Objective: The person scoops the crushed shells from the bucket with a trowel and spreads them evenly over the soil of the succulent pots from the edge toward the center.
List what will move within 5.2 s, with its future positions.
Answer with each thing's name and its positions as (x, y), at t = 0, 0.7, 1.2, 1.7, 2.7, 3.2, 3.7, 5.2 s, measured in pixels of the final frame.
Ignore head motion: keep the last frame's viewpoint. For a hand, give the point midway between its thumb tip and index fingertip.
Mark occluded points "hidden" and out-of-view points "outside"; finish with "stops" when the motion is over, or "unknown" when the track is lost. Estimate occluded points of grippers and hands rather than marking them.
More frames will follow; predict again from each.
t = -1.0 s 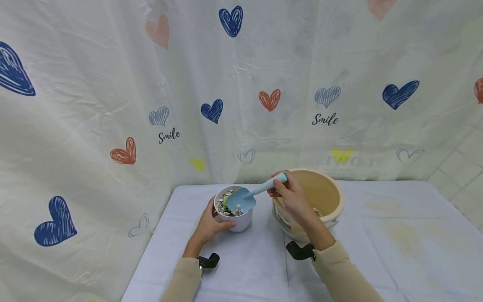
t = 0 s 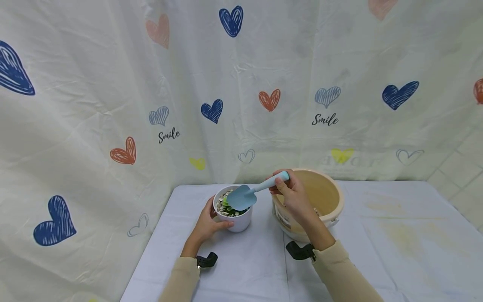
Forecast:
light blue trowel: (254, 190) (259, 181) (295, 167) (313, 183) (309, 194) (308, 193) (308, 195) (306, 201)
left hand: (233, 208) (232, 208) (230, 193) (272, 202) (284, 191) stops
right hand: (281, 176) (292, 170) (336, 163) (340, 166) (323, 179) (321, 177) (321, 179) (319, 185)

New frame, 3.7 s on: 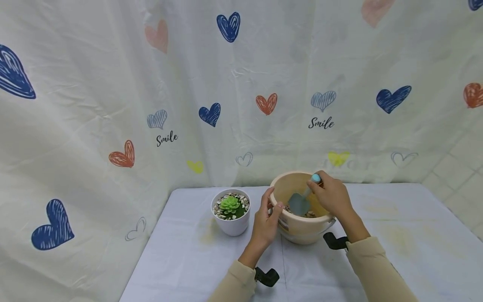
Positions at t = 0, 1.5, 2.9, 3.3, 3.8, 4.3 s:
right hand: (317, 181) (316, 186) (322, 178) (325, 176) (329, 173) (332, 173)

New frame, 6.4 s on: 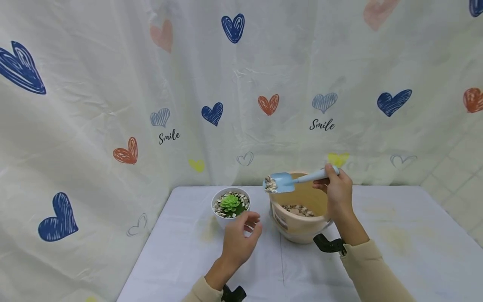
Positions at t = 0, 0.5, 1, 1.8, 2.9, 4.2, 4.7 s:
light blue trowel: (295, 180) (276, 183) (263, 186) (259, 191) (257, 194) stops
left hand: (267, 218) (216, 196) (214, 200) (230, 210) (233, 210) stops
right hand: (332, 167) (310, 170) (296, 173) (290, 177) (285, 180) stops

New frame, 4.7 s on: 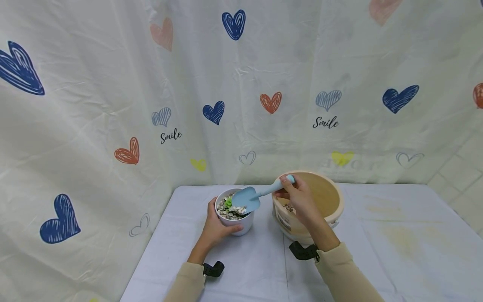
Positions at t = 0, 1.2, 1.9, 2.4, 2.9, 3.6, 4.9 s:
light blue trowel: (258, 195) (259, 195) (258, 194) (256, 194) (256, 194) (254, 194) (260, 185)

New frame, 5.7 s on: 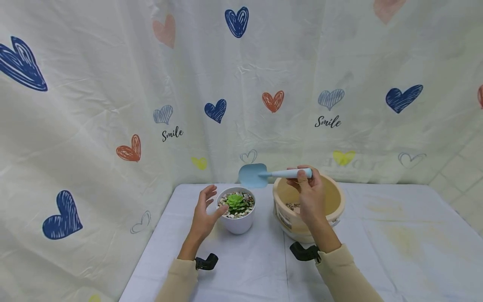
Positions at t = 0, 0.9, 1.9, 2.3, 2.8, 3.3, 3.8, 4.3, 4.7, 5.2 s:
light blue trowel: (269, 174) (317, 176) (309, 191) (309, 194) (309, 195) (308, 197) stops
left hand: (227, 195) (266, 200) (288, 191) stops
right hand: (306, 168) (357, 173) (325, 179) (320, 182) (320, 185) (318, 189) (318, 189) (319, 189) (320, 187) (321, 185)

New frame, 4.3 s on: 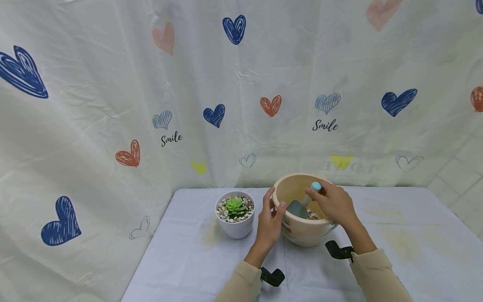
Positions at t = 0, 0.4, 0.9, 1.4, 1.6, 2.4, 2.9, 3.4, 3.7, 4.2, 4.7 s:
light blue trowel: (304, 202) (304, 203) (304, 203) (304, 203) (304, 204) (305, 201) (306, 199) (308, 191) (312, 189) (318, 189) (318, 181)
right hand: (318, 192) (318, 190) (319, 188) (321, 186) (322, 185) (328, 179) (331, 178) (338, 175) (345, 175) (352, 176) (354, 169)

